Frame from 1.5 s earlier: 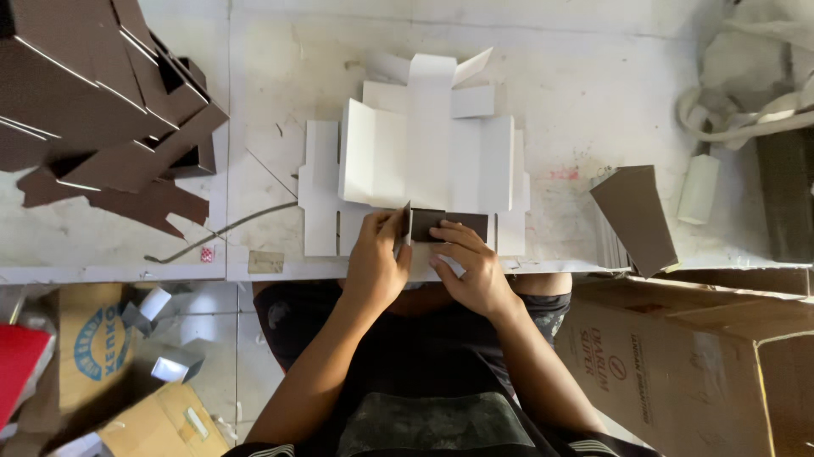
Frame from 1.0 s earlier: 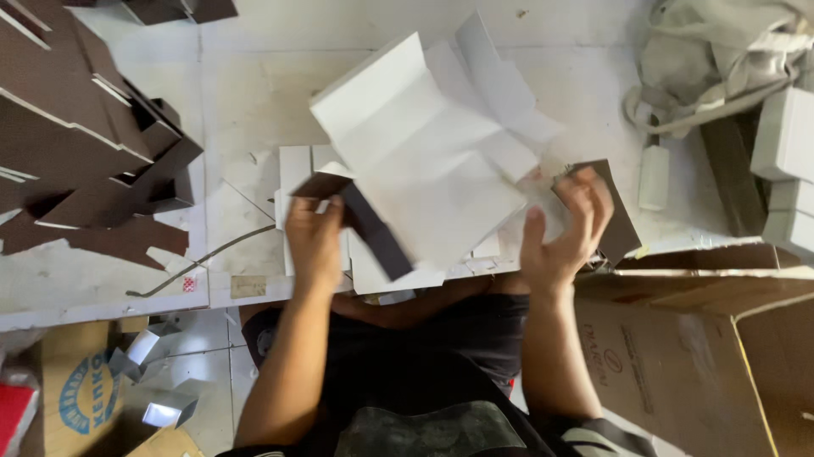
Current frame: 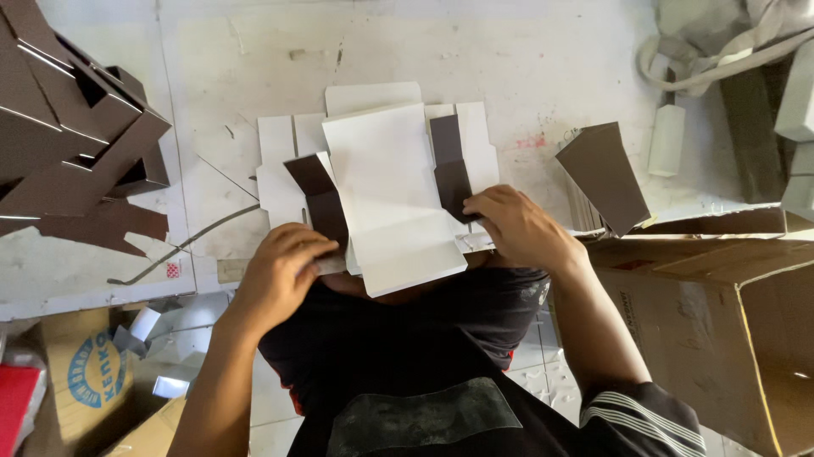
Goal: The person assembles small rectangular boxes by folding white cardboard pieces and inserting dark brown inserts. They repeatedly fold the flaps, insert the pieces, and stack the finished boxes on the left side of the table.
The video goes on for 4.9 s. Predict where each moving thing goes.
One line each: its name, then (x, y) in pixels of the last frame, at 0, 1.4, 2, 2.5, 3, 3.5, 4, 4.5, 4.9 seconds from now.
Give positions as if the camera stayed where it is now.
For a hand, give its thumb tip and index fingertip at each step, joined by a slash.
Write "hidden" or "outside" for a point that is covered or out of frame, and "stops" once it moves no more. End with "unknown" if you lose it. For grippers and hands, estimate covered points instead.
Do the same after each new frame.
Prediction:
brown and white folding cardboard box: (385, 193) (411, 184) (411, 181) (415, 182) (412, 181) (383, 140) (377, 178) stops
left hand: (322, 260)/(333, 247) (382, 220)/(388, 227) (335, 222)/(332, 168) (349, 224)/(341, 183) (355, 221)/(343, 179) (359, 214)/(333, 178) (378, 235)/(382, 239) (386, 239)/(385, 245) (383, 252)/(382, 255)
right hand: (481, 223)/(464, 211) (403, 212)/(396, 206) (404, 251)/(393, 212) (407, 202)/(408, 204) (356, 244)/(369, 216) (364, 217)/(368, 214) (399, 250)/(405, 233) (399, 251)/(394, 214) (399, 256)/(395, 218)

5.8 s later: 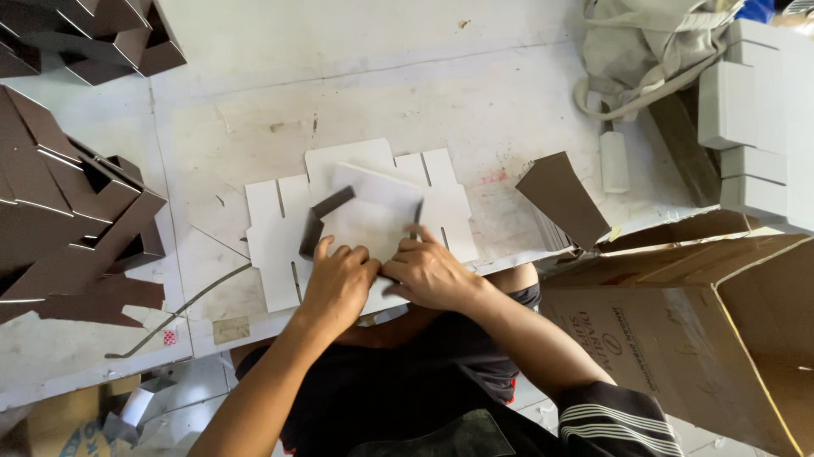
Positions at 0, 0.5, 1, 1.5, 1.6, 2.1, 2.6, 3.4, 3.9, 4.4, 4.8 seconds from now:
brown and white folding cardboard box: (365, 222) (379, 233) (384, 219) (381, 225) (377, 225) (377, 243) (366, 247) (369, 240) (371, 248) stops
left hand: (367, 278)/(370, 275) (360, 270)/(367, 279) (368, 258)/(370, 263) (398, 299)/(371, 276) (388, 295)/(367, 277) (360, 278)/(351, 274) (341, 267)/(345, 264) (367, 280)/(370, 279) (365, 301)/(369, 306) (331, 297)/(338, 260) (337, 281)/(339, 258)
right hand: (384, 291)/(393, 278) (382, 280)/(396, 283) (401, 276)/(403, 275) (425, 260)/(422, 252) (426, 247)/(424, 247) (382, 266)/(377, 259) (401, 250)/(403, 242) (389, 263)/(382, 264) (382, 314)/(373, 270) (387, 273)/(387, 277) (377, 301)/(364, 296)

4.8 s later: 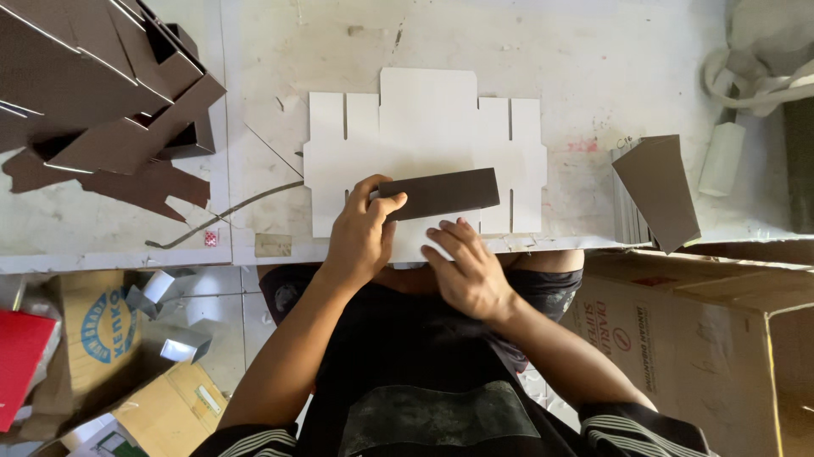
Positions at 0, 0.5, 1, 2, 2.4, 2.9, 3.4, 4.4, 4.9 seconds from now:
brown and white folding cardboard box: (438, 193) (437, 194) (445, 186) (460, 183) (457, 181) (428, 188) (408, 174) (436, 168) (430, 163)
left hand: (390, 220)/(400, 196) (382, 225)/(403, 200) (416, 227)/(396, 175) (427, 229)/(435, 236) (418, 236)/(425, 247) (396, 226)/(401, 222) (413, 220)/(417, 220) (425, 213)/(426, 207) (407, 208)/(423, 192)
right hand: (433, 252)/(420, 244) (392, 256)/(398, 221) (416, 235)/(423, 234) (443, 245)/(454, 210) (442, 238)/(439, 202) (458, 217)/(461, 212) (438, 231)/(445, 223) (458, 221)/(449, 227) (443, 228)/(450, 226)

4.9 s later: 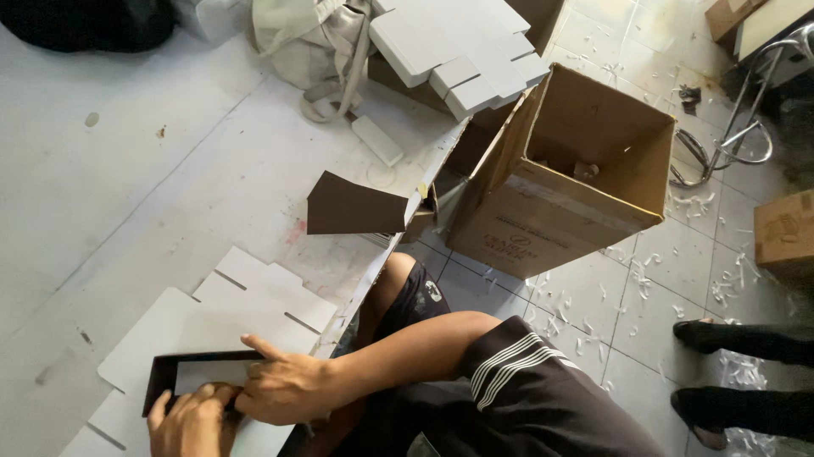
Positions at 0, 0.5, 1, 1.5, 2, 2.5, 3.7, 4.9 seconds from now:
brown and white folding cardboard box: (203, 381) (213, 403) (216, 412) (228, 413) (237, 404) (232, 404) (215, 408) outside
dark brown cardboard insert: (352, 208) (352, 208) (352, 208) (352, 208) (349, 206) (270, 308) (218, 400) outside
left hand: (242, 412)/(238, 390) (224, 452)/(141, 443) (230, 445)/(113, 452) (248, 446)/(156, 436) (260, 433)/(174, 425) (258, 434)/(170, 428) (243, 451)/(160, 437) outside
right hand: (257, 411)/(262, 401) (257, 392)/(237, 379) (270, 401)/(209, 344) (310, 273)/(299, 254) (346, 237)/(340, 223) (265, 344)/(243, 353) outside/(203, 455) (232, 432)/(217, 422)

